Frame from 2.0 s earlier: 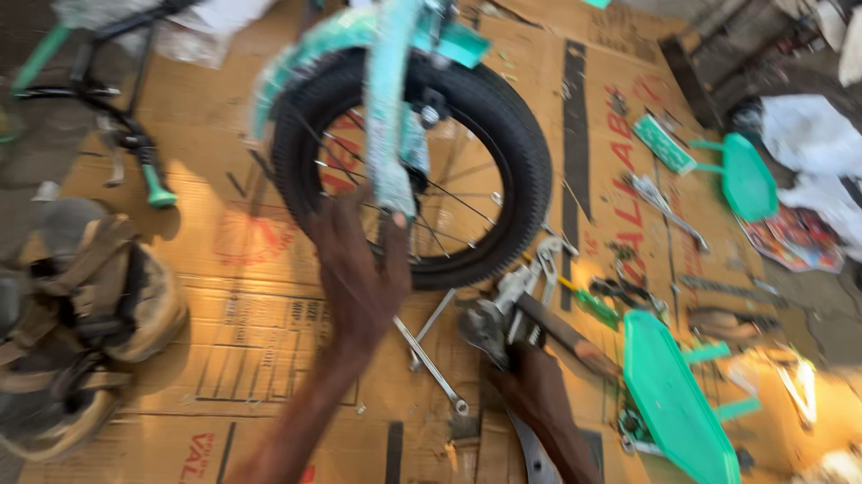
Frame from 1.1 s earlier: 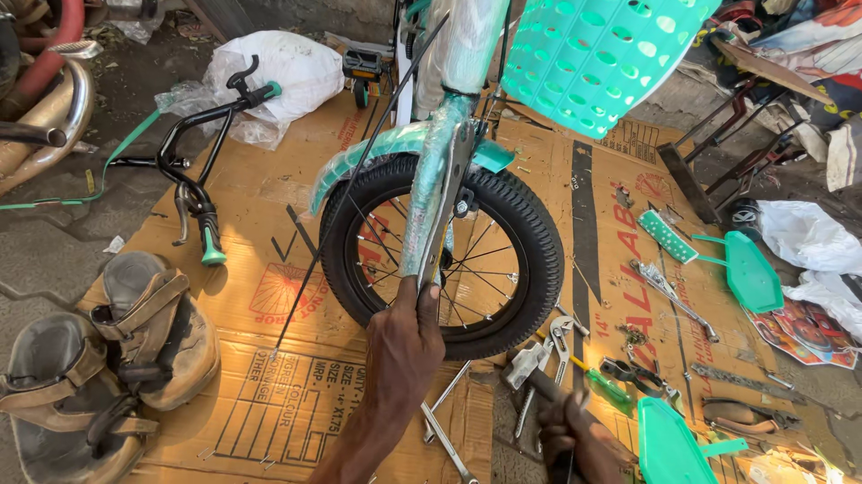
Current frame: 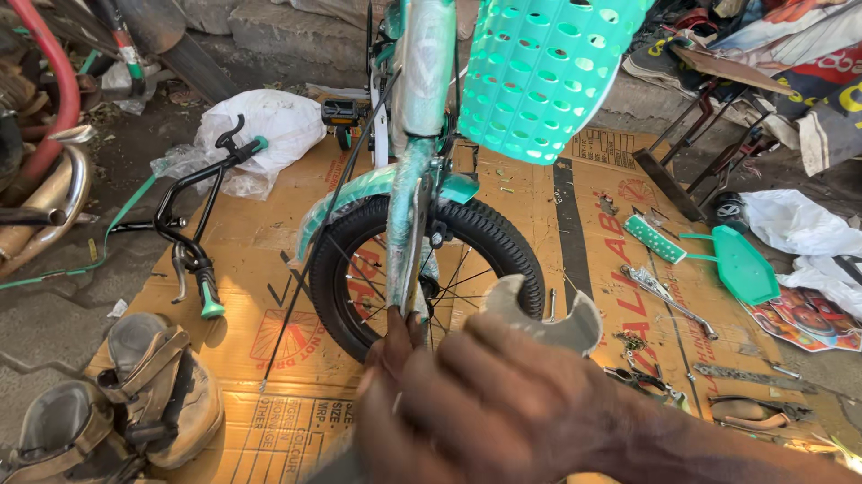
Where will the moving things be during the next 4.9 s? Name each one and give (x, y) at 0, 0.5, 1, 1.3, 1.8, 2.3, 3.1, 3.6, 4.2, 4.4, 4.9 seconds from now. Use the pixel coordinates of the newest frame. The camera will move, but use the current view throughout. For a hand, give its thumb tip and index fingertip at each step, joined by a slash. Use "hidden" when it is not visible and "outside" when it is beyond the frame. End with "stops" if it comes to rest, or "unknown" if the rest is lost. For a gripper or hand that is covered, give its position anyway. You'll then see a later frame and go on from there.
flat silver multi-hole spanner: (411, 282) (413, 276) (431, 269) (427, 271) (414, 282) (425, 287) (439, 279) (453, 273) (452, 330) (481, 384) (483, 405)
dark double open-ended spanner: (451, 397) (446, 285) (469, 293) (487, 242) (448, 307) (433, 382) (544, 333) (555, 376) (603, 269) (586, 368) (562, 408)
left hand: (423, 327)/(405, 314) (419, 326)/(421, 326) (439, 316)/(437, 327) (431, 307)/(425, 312) (420, 334)/(418, 354) (433, 334)/(426, 341) (444, 340)/(446, 354) (466, 327)/(446, 313) (467, 362)/(472, 376) (477, 417)/(467, 428) (490, 267)/(437, 243)
right hand: (423, 384)/(403, 365) (494, 320)/(485, 305) (462, 318)/(448, 285) (475, 305)/(474, 275) (492, 346)/(484, 327) (469, 377)/(463, 343) (528, 360)/(519, 343) (491, 366)/(493, 339) (544, 338)/(546, 314) (555, 386)/(549, 388) (551, 435)/(564, 471)

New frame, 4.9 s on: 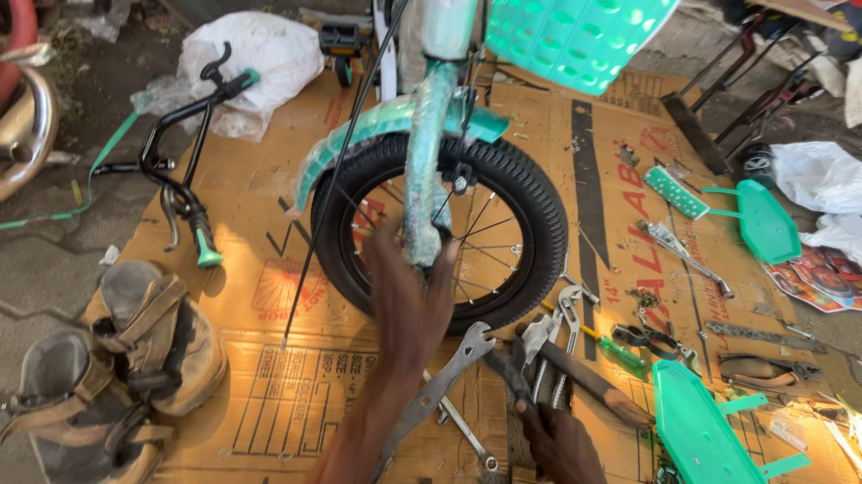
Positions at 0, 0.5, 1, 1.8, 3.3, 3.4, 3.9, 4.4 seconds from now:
teal children's bicycle: (428, 124) (432, 113) (436, 128) (448, 122) (468, 79) (463, 93) (465, 85) (462, 79)
dark double open-ended spanner: (523, 397) (508, 400) (560, 378) stops
green-handled yellow screwdriver: (606, 344) (606, 344) (606, 344) (627, 332) (774, 223) (743, 225) (709, 213) (538, 187)
left hand: (455, 247)/(398, 219) (473, 191)/(440, 192) (471, 195)/(449, 190) (478, 196)/(469, 186) (498, 159)/(481, 157) (492, 166)/(477, 165) (499, 163)/(482, 163) (490, 161)/(474, 166)
right hand: (522, 405)/(532, 439) (506, 424)/(520, 428) (559, 346)/(566, 343) (640, 348)/(637, 324) (847, 272)/(843, 246) (825, 274)/(830, 251) (774, 233)/(802, 233) (416, 273)/(471, 216)

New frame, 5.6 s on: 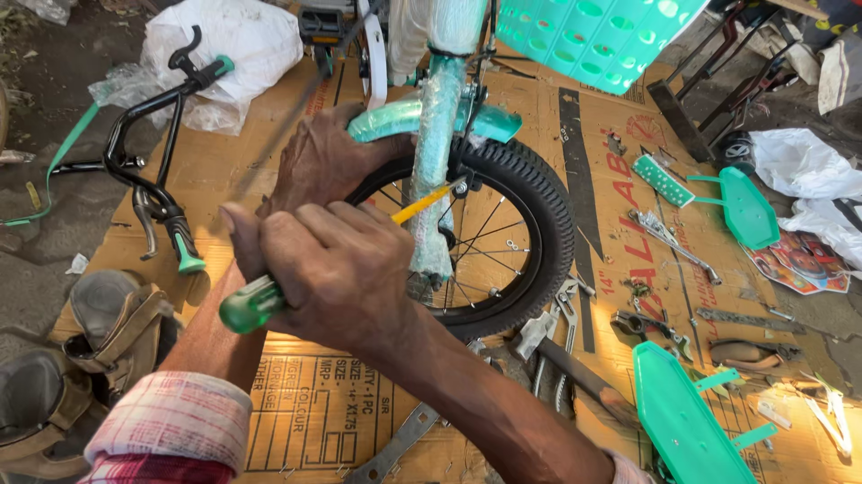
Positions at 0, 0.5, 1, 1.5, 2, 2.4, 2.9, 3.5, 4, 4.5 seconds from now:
teal children's bicycle: (438, 121) (426, 119) (445, 122) (440, 118) (426, 101) (430, 91) (439, 75) (472, 95) (481, 181) (502, 213)
green-handled yellow screwdriver: (337, 251) (514, 242) (658, 369) stops
wooden-handled hammer: (574, 368) (574, 368) (574, 368) (574, 368) (574, 368) (574, 368) (574, 368) (574, 368) (634, 367) (630, 389)
left hand: (421, 138)/(390, 136) (403, 141)/(383, 111) (405, 171)/(356, 143) (438, 187)/(410, 157) (427, 186)/(410, 176) (421, 178)/(411, 165) (414, 168)/(378, 154) (492, 171)/(444, 169) (476, 177)/(432, 188) (498, 208)/(451, 216)
right hand: (227, 225)/(295, 269) (440, 276)/(496, 290) (571, 280)/(609, 253) (522, 289)/(556, 267) (488, 289)/(534, 275) (475, 295)/(524, 279) (474, 281)/(528, 266) (561, 203)/(579, 175) (556, 359)/(558, 348) (604, 407)/(623, 393)

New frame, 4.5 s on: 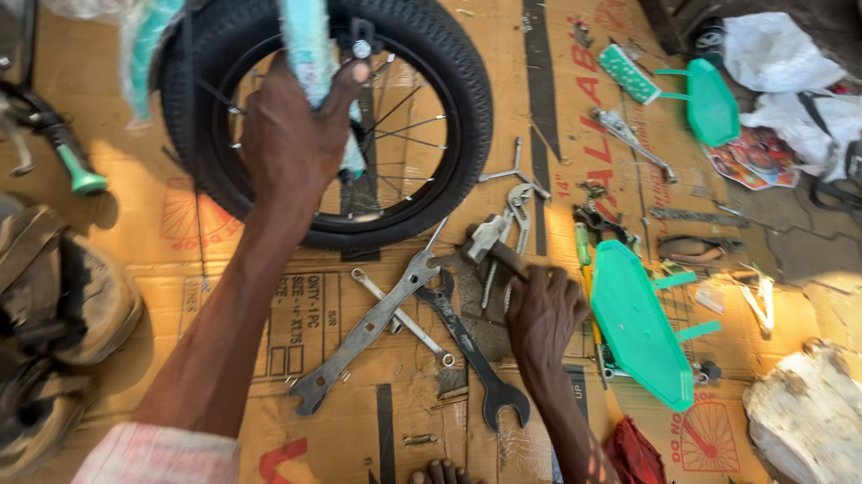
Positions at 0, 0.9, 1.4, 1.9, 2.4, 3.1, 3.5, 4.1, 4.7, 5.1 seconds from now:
teal children's bicycle: (310, 47) outside stops
flat silver multi-hole spanner: (365, 331) (400, 311) (387, 296) (377, 182) (424, 156) (428, 95) (431, 95) (428, 100) (406, 126) (403, 112)
dark double open-ended spanner: (471, 350) (530, 345) (528, 353) (506, 304) (519, 281) (623, 182) (487, 94) (477, 132) (468, 167) (420, 123)
wooden-handled hammer: (519, 266) (546, 287) stops
left hand: (364, 72)/(320, 89) (419, 348)/(381, 326) (416, 318)/(401, 309) (401, 199)/(372, 158) (480, 151)/(448, 182) (434, 121)/(423, 146) (429, 131)/(420, 155) (432, 140)/(421, 149) (410, 148)/(410, 183) (415, 145)/(416, 175)
right hand: (507, 290)/(525, 276) (520, 356)/(532, 369) (515, 363)/(519, 354) (501, 338)/(501, 303) (512, 333)/(517, 296) (554, 213)/(566, 197) (506, 109)/(518, 84) (660, 108)/(737, 78) (490, 176)/(504, 182) (484, 140)/(504, 113)

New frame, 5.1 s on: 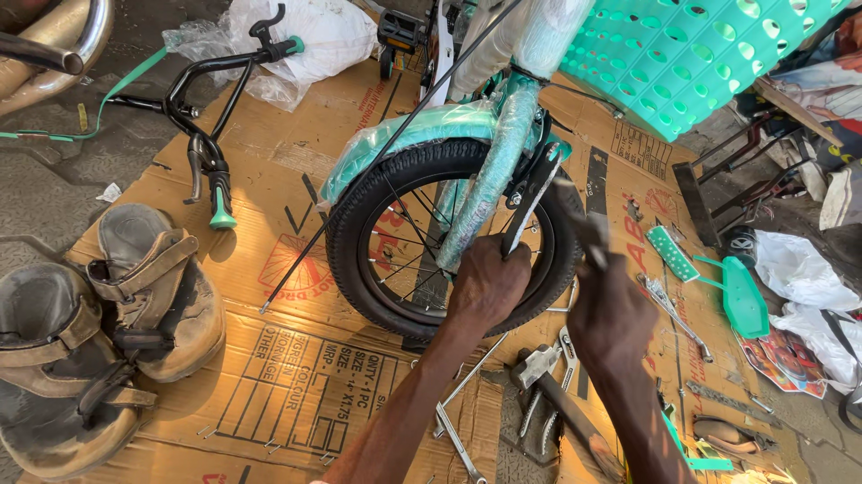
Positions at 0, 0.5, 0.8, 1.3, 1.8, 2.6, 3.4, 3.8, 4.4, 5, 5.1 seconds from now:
teal children's bicycle: (512, 128) (512, 128) (512, 128) (512, 128) (509, 137) (480, 136) (472, 153) (438, 161) (438, 141) (451, 126) (452, 120)
flat silver multi-hole spanner: (517, 229) (521, 232) (497, 276) (514, 407) (462, 463) stops
dark double open-ended spanner: (593, 249) (559, 281) (546, 293) (573, 399) (551, 410) stops
left hand: (515, 255)/(508, 279) (525, 259)/(516, 266) (517, 289)/(506, 308) (520, 425)/(513, 398) (551, 221)/(483, 200) (473, 214)/(460, 175) (460, 227)/(394, 167) (360, 196)/(313, 128) (454, 189)/(424, 195) (420, 183)/(437, 204) (417, 185)/(435, 205)
right hand: (586, 268)/(606, 253) (679, 268)/(699, 256) (546, 308)/(557, 309) (562, 402)/(570, 398) (599, 249)/(578, 244) (490, 357)/(540, 341) (451, 452)/(449, 393) outside/(455, 426) (582, 353)/(584, 341) (563, 314)/(560, 308) (568, 312)/(562, 305)

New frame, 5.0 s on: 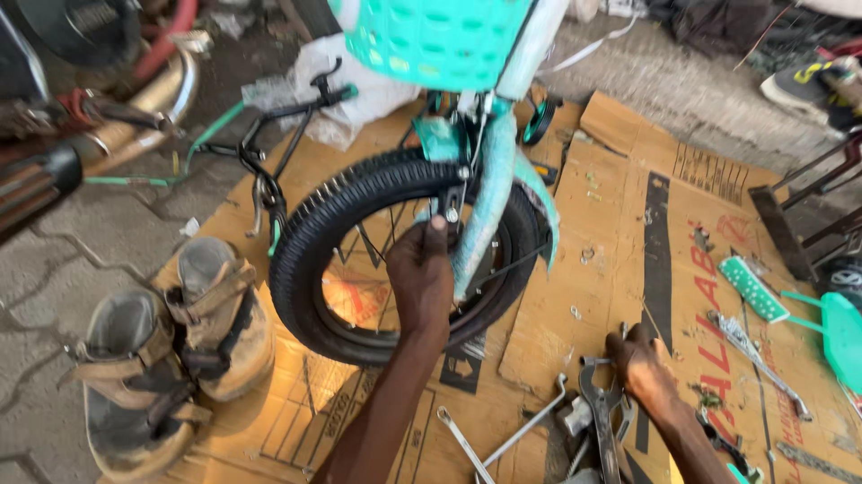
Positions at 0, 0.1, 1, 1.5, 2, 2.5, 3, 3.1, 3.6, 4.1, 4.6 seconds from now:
teal children's bicycle: (478, 159) (479, 152) (482, 145) (478, 142) (480, 150) (478, 148) (481, 146) (483, 144) stops
Y-shaped socket wrench: (617, 358) (608, 358) (489, 254) (436, 233) (441, 230) (448, 248) (428, 242) (430, 233) (433, 239) (440, 213) (424, 222)
left hand: (439, 216)/(459, 237) (437, 218)/(457, 238) (422, 209)/(442, 226) (416, 206)/(436, 216) (409, 207)/(430, 216) (406, 201)/(428, 211) (404, 195)/(436, 212) (403, 195)/(442, 213) (398, 194)/(436, 202) stops
right hand: (613, 355)/(609, 348) (617, 353)/(611, 345) (500, 254)/(515, 241) (461, 226)/(460, 219) (432, 219)/(429, 212) (440, 233)/(432, 220) (440, 240)/(426, 209) (444, 242)/(428, 209) (454, 250)/(428, 204) (427, 210)/(432, 217) (433, 219)/(431, 201)

